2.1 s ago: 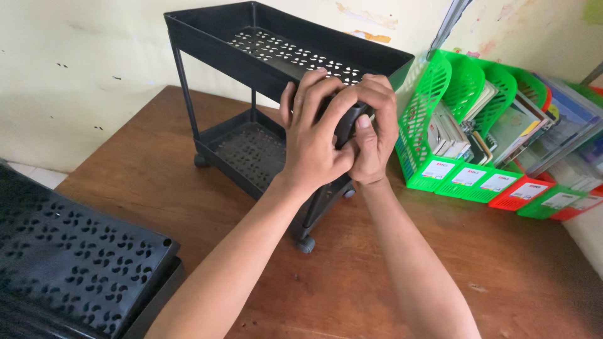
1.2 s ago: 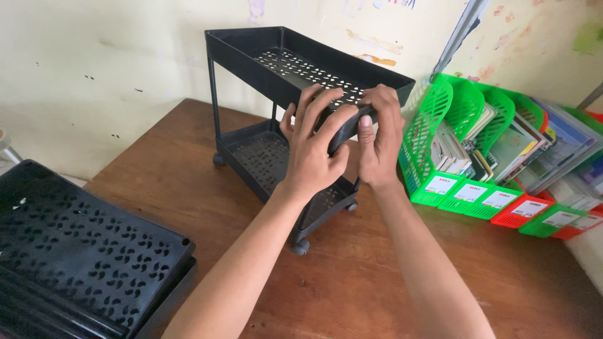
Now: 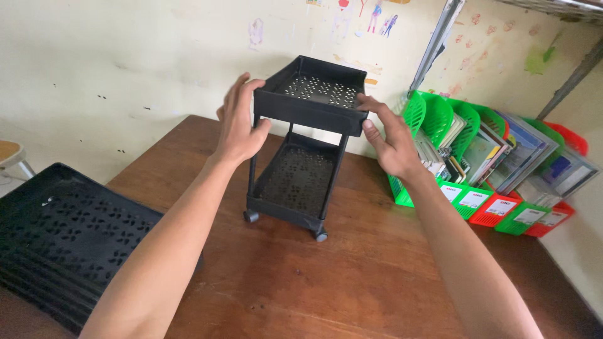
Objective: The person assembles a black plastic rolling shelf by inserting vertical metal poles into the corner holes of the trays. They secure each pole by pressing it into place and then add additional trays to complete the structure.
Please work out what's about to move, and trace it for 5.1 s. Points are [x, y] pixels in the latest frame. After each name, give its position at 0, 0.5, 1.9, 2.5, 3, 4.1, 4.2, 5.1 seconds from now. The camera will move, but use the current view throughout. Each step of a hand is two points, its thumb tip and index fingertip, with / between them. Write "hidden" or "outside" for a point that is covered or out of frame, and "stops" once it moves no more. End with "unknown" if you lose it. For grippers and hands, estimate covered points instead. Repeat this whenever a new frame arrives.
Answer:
black plastic two-tier rolling shelf: [301, 137] [301, 140] [318, 136] [306, 136] [319, 145] [307, 141] stops
left hand: [265, 123]/[259, 84] [332, 118]/[338, 96] [251, 77]/[252, 62] [354, 159]/[353, 118] [317, 139]/[298, 114] [328, 160]/[341, 154] [329, 160]/[342, 157] [334, 159]/[338, 149]
right hand: [365, 122]/[360, 108] [344, 124]/[339, 103] [407, 125]/[404, 120] [369, 155]/[370, 123] [404, 136]/[399, 113] [338, 160]/[335, 136] [336, 156]/[336, 138] [335, 136]/[337, 126]

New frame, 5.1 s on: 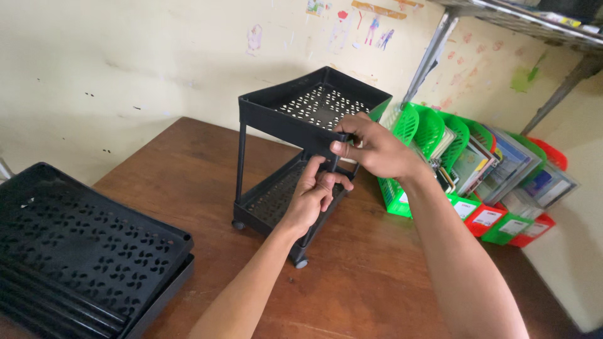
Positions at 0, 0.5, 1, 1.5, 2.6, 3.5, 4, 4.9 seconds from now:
black plastic two-tier rolling shelf: [304, 153] [302, 153] [305, 156] [307, 155] [300, 157] [293, 149] [305, 146] [309, 152]
left hand: [330, 170]/[334, 160] [327, 172]/[335, 170] [335, 176]/[335, 125] [333, 175]/[334, 133] [304, 164]/[305, 128] [213, 123]/[211, 94] [297, 150]/[313, 107] [359, 175]/[358, 124]
right hand: [333, 148]/[334, 138] [329, 147]/[328, 139] [330, 175]/[335, 127] [329, 169]/[336, 135] [368, 145]/[364, 117] [399, 143]/[395, 127] [393, 144]/[400, 131] [367, 168]/[358, 144]

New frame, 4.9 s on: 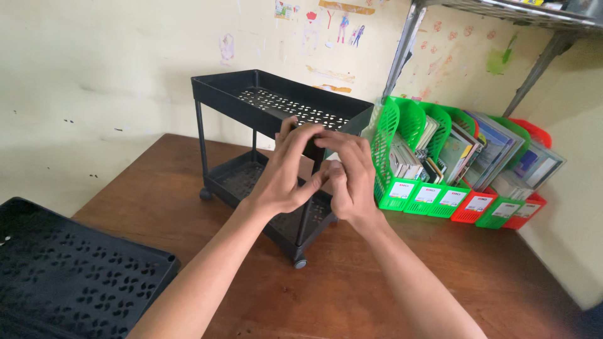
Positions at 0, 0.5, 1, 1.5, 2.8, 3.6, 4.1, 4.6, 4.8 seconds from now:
black plastic two-tier rolling shelf: [275, 155] [290, 159] [283, 155] [290, 160] [331, 171] [334, 169] [332, 167] [332, 165] [333, 170]
left hand: [329, 174]/[321, 123] [275, 134]/[272, 132] [219, 108]/[227, 102] [249, 147]/[239, 126] [266, 152]/[275, 153] [261, 121]/[272, 117] [260, 124]/[272, 122] [257, 126]/[270, 123] [259, 124]/[267, 120]
right hand: [335, 165]/[323, 142] [374, 134]/[365, 116] [316, 148]/[318, 123] [276, 145]/[279, 122] [261, 133]/[266, 121] [270, 131]/[268, 124] [272, 133]/[271, 132] [269, 135]/[268, 130] [282, 156]/[284, 120]

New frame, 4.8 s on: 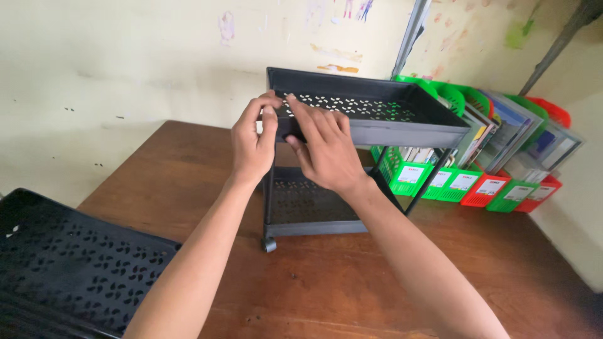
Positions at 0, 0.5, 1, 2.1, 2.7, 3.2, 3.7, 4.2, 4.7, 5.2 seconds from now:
black plastic two-tier rolling shelf: [347, 155] [317, 150] [307, 154] [278, 154] [296, 148] [278, 140] [277, 146] [299, 146] [297, 137] [296, 130]
left hand: [269, 107]/[277, 102] [237, 97]/[239, 89] [349, 165]/[354, 124] [321, 142]/[305, 101] [269, 125]/[265, 118] [209, 112]/[209, 81] [312, 128]/[305, 113] [344, 133]/[345, 114] [334, 132]/[344, 123] [336, 135]/[346, 123]
right hand: [293, 141]/[295, 102] [411, 136]/[412, 120] [364, 149]/[367, 129] [376, 129]/[374, 107] [389, 119]/[401, 91] [366, 125]/[366, 110] [336, 134]/[333, 123] [340, 134]/[338, 130] [338, 138]/[335, 133] [338, 139]/[335, 130]

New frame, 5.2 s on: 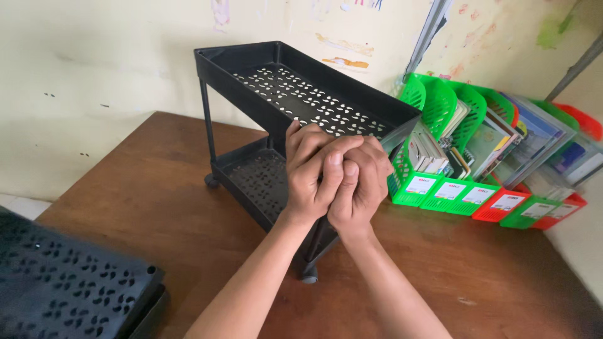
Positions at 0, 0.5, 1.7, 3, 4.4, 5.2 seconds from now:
black plastic two-tier rolling shelf: [294, 146] [290, 170] [306, 165] [318, 190] [332, 147] [307, 182]
left hand: [343, 156]/[356, 139] [358, 165]/[336, 155] [294, 126]/[304, 91] [334, 149]/[329, 155] [346, 175]/[328, 186] [220, 112]/[230, 109]
right hand: [345, 159]/[341, 147] [399, 131]/[391, 115] [343, 158]/[326, 126] [414, 175]/[391, 171] [351, 181]/[352, 179] [382, 178]/[369, 155]

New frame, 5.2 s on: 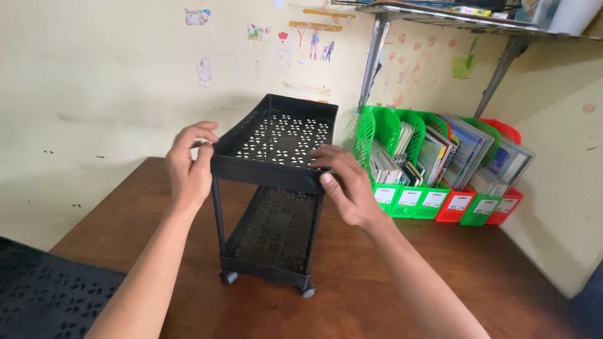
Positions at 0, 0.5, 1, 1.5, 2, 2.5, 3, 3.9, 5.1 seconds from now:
black plastic two-tier rolling shelf: [273, 188] [254, 182] [249, 180] [244, 182] [266, 185] [253, 184] [268, 181] [262, 161] [290, 183]
left hand: [207, 146]/[214, 143] [296, 189]/[279, 140] [311, 162]/[289, 138] [258, 152]/[245, 157] [220, 135]/[222, 137] [201, 124]/[203, 120] [268, 159]/[265, 162] [268, 166]/[268, 175] [225, 134]/[226, 132]
right hand: [321, 177]/[314, 165] [329, 154]/[320, 142] [345, 148]/[347, 137] [363, 140]/[358, 132] [339, 156]/[334, 152] [293, 180]/[287, 164] [288, 154]/[281, 159] [287, 163]/[286, 169] [366, 174]/[359, 163]

